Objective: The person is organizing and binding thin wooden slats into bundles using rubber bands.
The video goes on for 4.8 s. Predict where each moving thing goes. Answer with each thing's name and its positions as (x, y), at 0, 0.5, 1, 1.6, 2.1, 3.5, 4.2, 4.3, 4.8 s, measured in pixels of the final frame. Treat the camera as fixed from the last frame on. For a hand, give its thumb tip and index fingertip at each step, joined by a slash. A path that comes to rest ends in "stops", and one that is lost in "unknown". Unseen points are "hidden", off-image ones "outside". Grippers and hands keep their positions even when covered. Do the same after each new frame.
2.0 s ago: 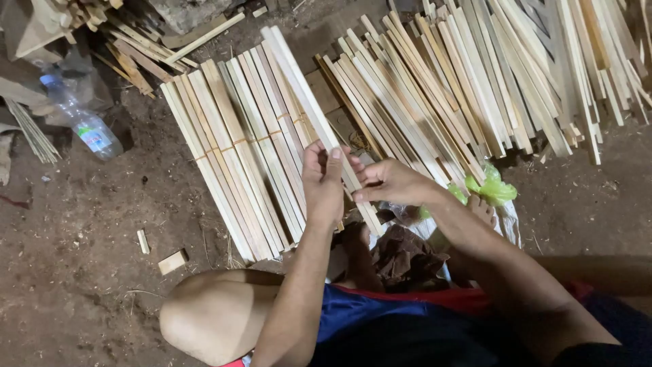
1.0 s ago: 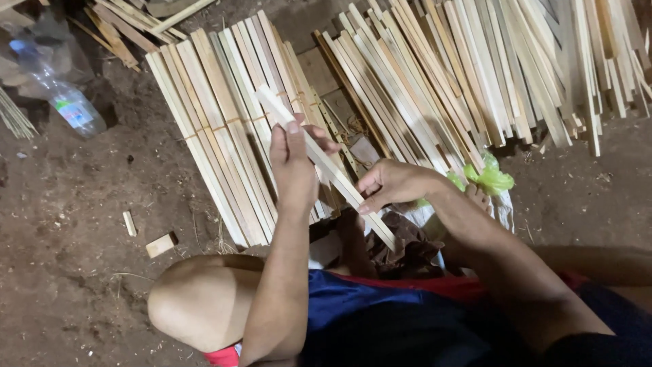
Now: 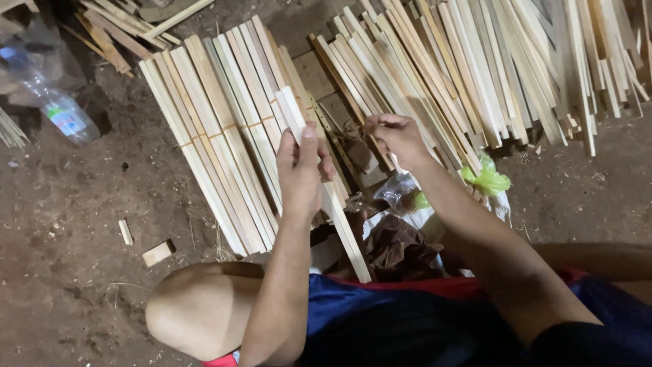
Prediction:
bundle of pale wooden slats: (324, 183) (339, 183) (341, 185) (336, 184) (336, 185) (336, 185) (339, 186) (340, 187) (382, 192)
tan rubber band: (365, 129) (353, 135) (359, 145) (353, 142) (353, 140) (355, 139) (356, 133) (359, 134) (390, 113)
left hand: (307, 129)/(317, 128) (352, 139)/(349, 142) (351, 147)/(355, 150) (345, 138)/(346, 146) (347, 140)/(347, 148) (348, 140)/(344, 142) (357, 153)/(355, 145) (357, 154)/(354, 145) (412, 173)/(405, 176)
right hand: (370, 131)/(367, 121) (358, 133)/(352, 125) (360, 131)/(356, 130) (354, 136)/(351, 137) (355, 141)/(355, 145) (359, 141)/(360, 144) (366, 127)/(363, 133) (380, 116)/(375, 124) (422, 102)/(388, 96)

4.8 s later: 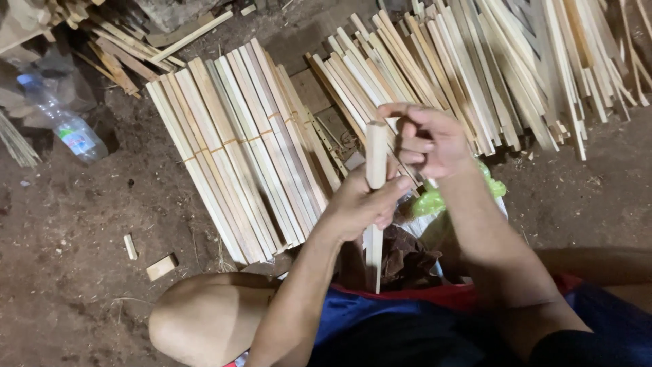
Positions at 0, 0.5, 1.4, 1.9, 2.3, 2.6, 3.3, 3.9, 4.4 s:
bundle of pale wooden slats: (375, 199) (390, 187) (409, 195) (401, 200) (399, 177) (431, 120) (397, 115) (321, 122) (266, 133)
tan rubber band: (381, 122) (396, 160) (433, 170) (419, 178) (414, 141) (436, 103) (401, 104) (313, 104) (260, 120)
left hand: (403, 180)/(397, 183) (417, 165)/(409, 152) (433, 190)/(431, 181) (409, 197)/(410, 182) (410, 177)/(400, 162) (410, 167)/(410, 194) (386, 163)/(395, 176) (330, 142)/(338, 140) (237, 153)/(205, 147)
right hand: (411, 111)/(378, 107) (417, 172)/(401, 172) (585, 25)/(484, 48) (451, 160)/(427, 154) (408, 110)/(402, 115) (441, 77)/(427, 85) (402, 98)/(388, 105) (344, 161)/(339, 145) (287, 165)/(286, 161)

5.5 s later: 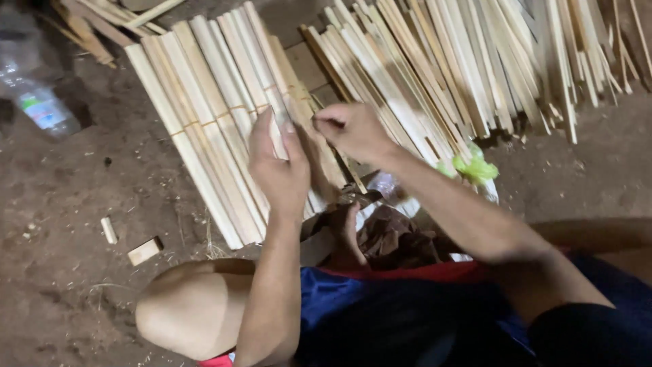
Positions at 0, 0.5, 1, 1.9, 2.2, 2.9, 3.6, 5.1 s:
bundle of whitish wooden slats: hidden hidden hidden (329, 105) (330, 105) (364, 120) (357, 105) (307, 168)
left hand: (287, 125)/(271, 108) (397, 156)/(392, 154) (396, 150)/(392, 147) (348, 121)/(335, 112) (346, 122)/(333, 114) (374, 125)/(366, 121) (378, 129)/(369, 124) (271, 106)/(286, 99)
right hand: (320, 127)/(312, 120) (401, 128)/(399, 134) (395, 140)/(395, 139) (410, 123)/(413, 122) (407, 129)/(412, 131) (401, 143)/(403, 143) (393, 180)/(386, 165) (361, 151)/(361, 141)

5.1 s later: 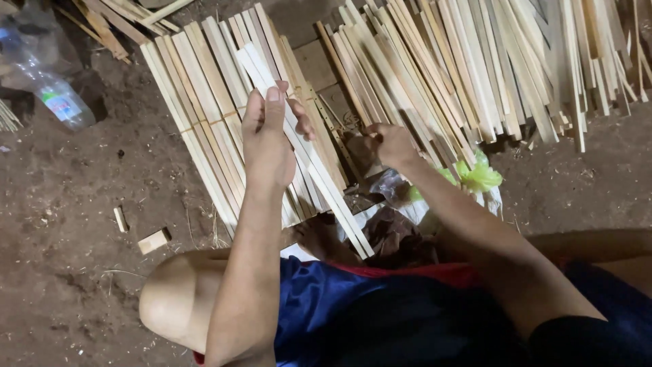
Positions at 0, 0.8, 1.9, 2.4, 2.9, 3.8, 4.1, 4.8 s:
bundle of whitish wooden slats: (305, 151) (346, 165) (391, 190) (360, 175) (357, 171) (383, 157) (385, 149) (420, 90)
tan rubber band: (365, 134) (361, 104) (406, 102) (360, 153) (359, 174) (406, 108) (390, 124) (421, 81)
left hand: (271, 88)/(287, 83) (369, 106)/(360, 99) (428, 146)/(419, 143) (354, 114)/(365, 123) (357, 130)/(368, 142) (402, 141)/(401, 142) (393, 136)/(396, 126) (401, 148)/(408, 162)
right hand: (365, 142)/(366, 133) (369, 101)/(361, 99) (410, 83)/(393, 86) (370, 157)/(361, 159) (370, 169)/(362, 178) (423, 129)/(406, 134) (395, 97)/(392, 86) (432, 63)/(426, 69)

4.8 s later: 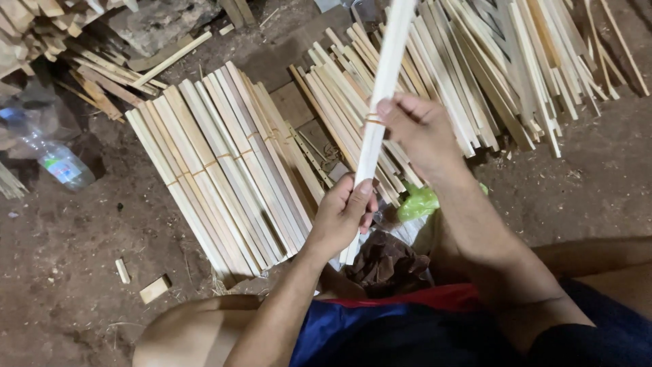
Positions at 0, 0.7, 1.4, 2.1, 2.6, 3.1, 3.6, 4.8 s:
bundle of whitish wooden slats: (375, 127) (362, 124) (310, 141) (315, 157) (307, 163) (320, 160) (271, 154) (239, 159)
tan rubber band: (375, 119) (363, 115) (309, 136) (314, 152) (303, 153) (319, 159) (271, 152) (237, 154)
left hand: (366, 182)/(376, 193) (356, 180)/(369, 183) (314, 154)/(325, 150) (321, 166)/(332, 160) (312, 165)/(303, 137) (325, 166)/(302, 141) (274, 160)/(275, 147) (252, 170)/(229, 154)
right hand: (380, 104)/(376, 109) (347, 152)/(348, 146) (331, 184)/(328, 183) (333, 165)/(330, 168) (329, 150)/(323, 143) (324, 164)/(319, 171) (295, 195)/(297, 189) (267, 188)/(264, 189)

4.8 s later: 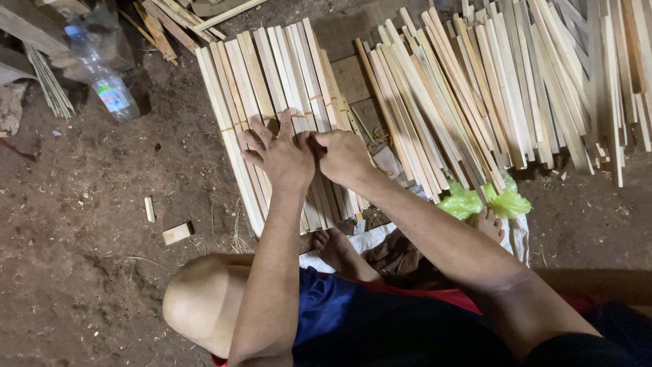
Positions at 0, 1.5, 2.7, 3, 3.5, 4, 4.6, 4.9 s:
left hand: (307, 135)/(287, 114) (427, 146)/(424, 142) (394, 120)/(386, 112) (394, 122)/(387, 114) (394, 123)/(386, 113) (396, 123)/(389, 120) (401, 129)/(395, 126) (407, 129)/(394, 127)
right hand: (322, 156)/(317, 156) (463, 144)/(467, 143) (464, 140)/(470, 141) (467, 139)/(469, 138) (460, 135)/(462, 127) (416, 185)/(409, 170) (412, 186)/(418, 175) (409, 186)/(414, 177)

